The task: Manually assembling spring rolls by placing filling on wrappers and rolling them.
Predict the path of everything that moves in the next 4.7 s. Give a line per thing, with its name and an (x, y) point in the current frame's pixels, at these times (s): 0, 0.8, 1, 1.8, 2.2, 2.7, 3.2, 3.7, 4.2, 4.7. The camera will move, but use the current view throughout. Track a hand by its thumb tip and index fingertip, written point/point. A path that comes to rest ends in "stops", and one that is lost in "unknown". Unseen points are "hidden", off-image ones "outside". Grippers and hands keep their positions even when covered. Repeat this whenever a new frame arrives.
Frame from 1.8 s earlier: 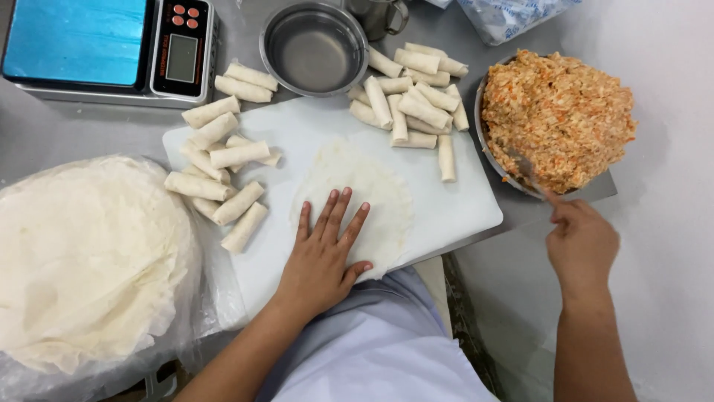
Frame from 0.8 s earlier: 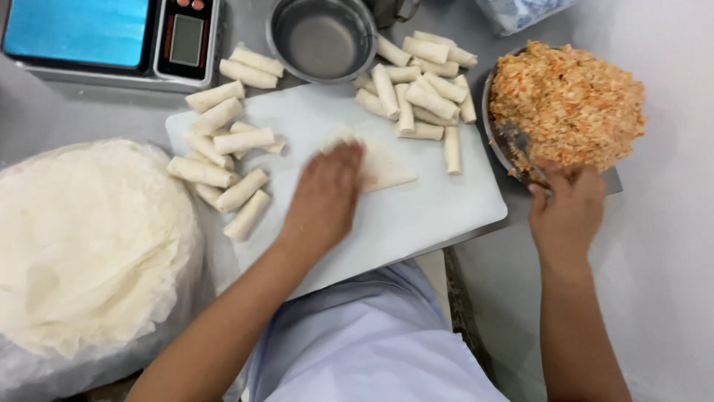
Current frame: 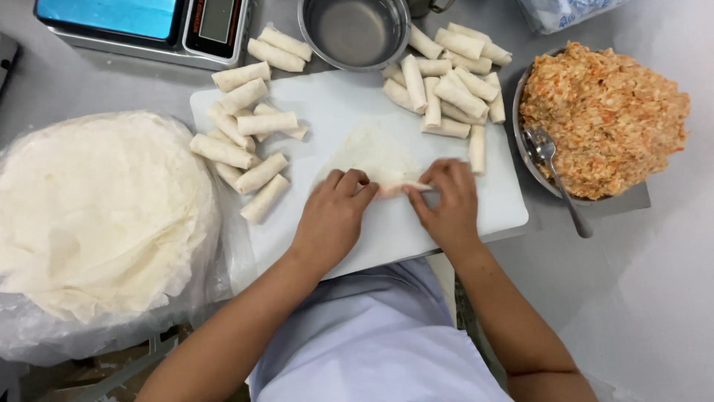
spring roll wrapper: (377, 168) (364, 170) (364, 173) (367, 173) (367, 160) (367, 143) (370, 160) (286, 146) (236, 108) (236, 108)
spring roll wrapper: hidden hidden hidden hidden hidden hidden hidden (77, 210) (57, 206) (58, 192)
left hand: (361, 197)/(375, 187) (385, 243)/(381, 185) (385, 246)/(383, 196) (352, 208)/(362, 192) (348, 186)/(355, 170) (333, 162)/(345, 143) (356, 174)/(352, 139) (171, 235)/(127, 190) outside outside
right hand: (405, 186)/(421, 183) (397, 174)/(393, 126) (339, 143)/(329, 94) (387, 204)/(379, 196) (380, 181)/(379, 172) (382, 146)/(381, 139) (371, 179)/(373, 143) (282, 180)/(270, 127) (188, 230)/(144, 171) (181, 247)/(170, 229)

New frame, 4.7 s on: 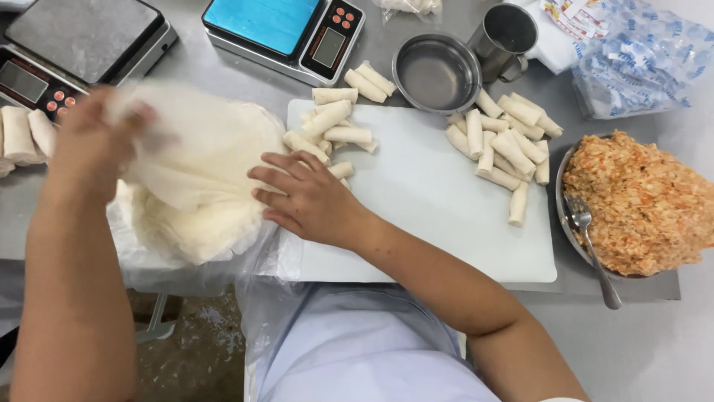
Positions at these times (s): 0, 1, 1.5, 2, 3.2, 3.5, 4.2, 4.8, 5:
metal fork: (590, 248) (590, 248) (604, 212) (565, 221) (584, 222) (581, 238) stops
spring roll wrapper: (190, 143) (437, 213) (436, 213) (435, 210) (444, 189) (434, 202) (429, 188) stops
left hand: (152, 106)/(142, 109) (403, 265)/(419, 257) (405, 237)/(407, 209) (396, 240)/(415, 231) (410, 176)/(424, 157) (417, 234)/(436, 227) (404, 219)/(418, 204) (427, 258)/(432, 210) (406, 210)/(422, 200)
right hand: (262, 213)/(259, 196) (491, 241)/(481, 232) (613, 261)/(610, 222) (571, 255)/(573, 235) (591, 238)/(611, 241) (434, 234)/(443, 226) (427, 234)/(422, 220) (443, 215)/(449, 159) (435, 209)/(435, 200)

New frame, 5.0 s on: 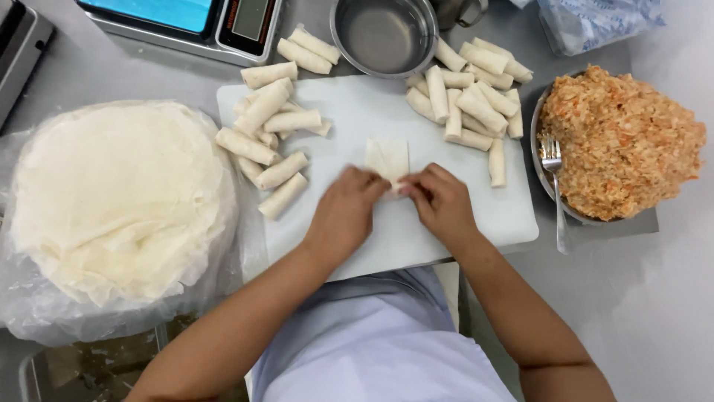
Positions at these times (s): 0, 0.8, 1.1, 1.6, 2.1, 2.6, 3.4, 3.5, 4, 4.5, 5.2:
metal fork: (556, 190) (556, 190) (556, 190) (556, 190) (556, 190) (556, 190) (576, 198) (591, 201) (594, 221) (527, 201) (560, 197)
spring roll wrapper: (388, 165) (394, 154) (393, 141) (394, 202) (251, 140) (316, 195) stops
spring roll wrapper: hidden hidden hidden hidden (53, 175) (380, 203) (412, 198) (410, 196) (410, 196) (406, 198) (393, 176)
left hand: (372, 198)/(388, 184) (360, 167)/(373, 148) (360, 147)/(373, 135) (389, 206)/(391, 167) outside (321, 216)/(318, 174) (391, 196)/(394, 155) (398, 211)/(414, 179) (385, 240)/(404, 221) (389, 252)/(394, 246) (406, 215)/(423, 201)
right hand: (403, 191)/(402, 180) (405, 160)/(406, 153) (398, 154)/(400, 133) (382, 213)/(387, 192) (239, 162)/(226, 108) (409, 176)/(416, 149) (590, 247)/(585, 213) (617, 257)/(604, 215) (624, 282)/(609, 239) (546, 227)/(541, 235) (442, 227)/(427, 165)

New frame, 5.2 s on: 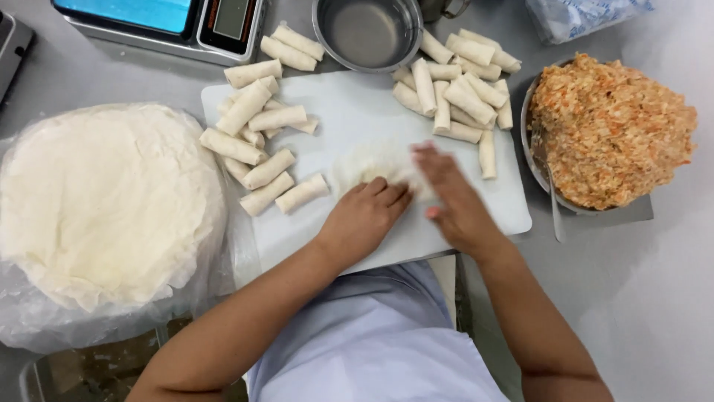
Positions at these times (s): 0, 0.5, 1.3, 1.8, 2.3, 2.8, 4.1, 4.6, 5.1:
spring roll wrapper: (379, 170) (391, 186) (369, 185) (370, 186) (367, 189) (376, 186) (380, 183) (396, 183) (349, 201)
left hand: (394, 208)/(410, 194) (370, 217)/(389, 202) (385, 247)/(388, 207) (389, 250)/(389, 208) (395, 257)/(390, 207) (376, 231)/(382, 204) (353, 187)/(366, 174) (345, 191)/(359, 160) (334, 208)/(337, 193)
right hand: (428, 219)/(412, 158) (421, 190)/(431, 183) (401, 233)/(391, 202) (361, 85)/(373, 33) (378, 225)/(355, 158) (395, 218)/(385, 203) (387, 193)/(386, 177) (387, 194)/(394, 179) (359, 221)/(362, 159)

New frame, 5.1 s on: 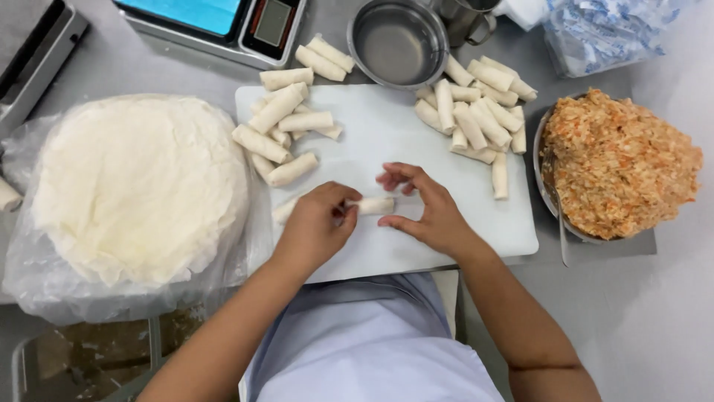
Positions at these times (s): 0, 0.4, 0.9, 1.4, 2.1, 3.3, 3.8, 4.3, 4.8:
metal fork: (557, 208) (557, 208) (557, 208) (557, 208) (557, 208) (557, 208) (557, 208) (561, 205) (580, 198)
spring roll wrapper: (371, 205) (373, 205) (374, 212) (373, 202) (377, 182) (471, 127) stops
spring roll wrapper: hidden hidden hidden hidden hidden outside (355, 198) (383, 182) (382, 187)
left hand: (354, 212)/(359, 198) (355, 206)/(364, 200) (358, 221)/(359, 206) (359, 214)/(356, 202) (359, 191)/(366, 177) outside (285, 151)/(293, 150) (382, 225)/(385, 212) (419, 274)/(435, 228)
right hand: (378, 226)/(388, 167) (396, 243)/(405, 191) (387, 167)/(407, 113) (418, 277)/(381, 212) (389, 184)/(384, 179) (208, 255)/(180, 200) (393, 184)/(401, 163) (550, 214)/(565, 222) (596, 251)/(588, 206)

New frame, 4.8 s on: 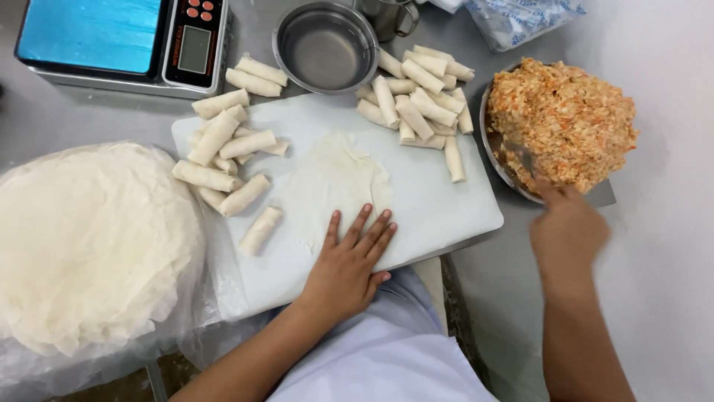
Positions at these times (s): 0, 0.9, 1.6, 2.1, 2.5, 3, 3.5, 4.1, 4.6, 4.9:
metal fork: (530, 168) (521, 166) (443, 190) (526, 189) (534, 189) (374, 216) (496, 185) stops
spring roll wrapper: (340, 190) (340, 190) (340, 190) (340, 190) (340, 190) (340, 190) (338, 174) (324, 167) (321, 175) (319, 187)
left hand: (390, 273)/(396, 225) (394, 277)/(399, 226) (339, 264)/(350, 241) (332, 262)/(333, 254) (334, 263)/(334, 253) (336, 258)/(329, 264) (342, 217)/(352, 187) (317, 217)/(326, 198) (304, 224)/(312, 204) (312, 232)/(316, 212)
right hand: (554, 215)/(539, 173) (554, 208)/(532, 172) (470, 213)/(460, 193) (564, 224)/(536, 196) (568, 223)/(544, 199) (428, 227)/(403, 226) (423, 197)/(433, 160) (335, 205)/(336, 202) (352, 196)/(355, 196) (347, 214)/(336, 206)

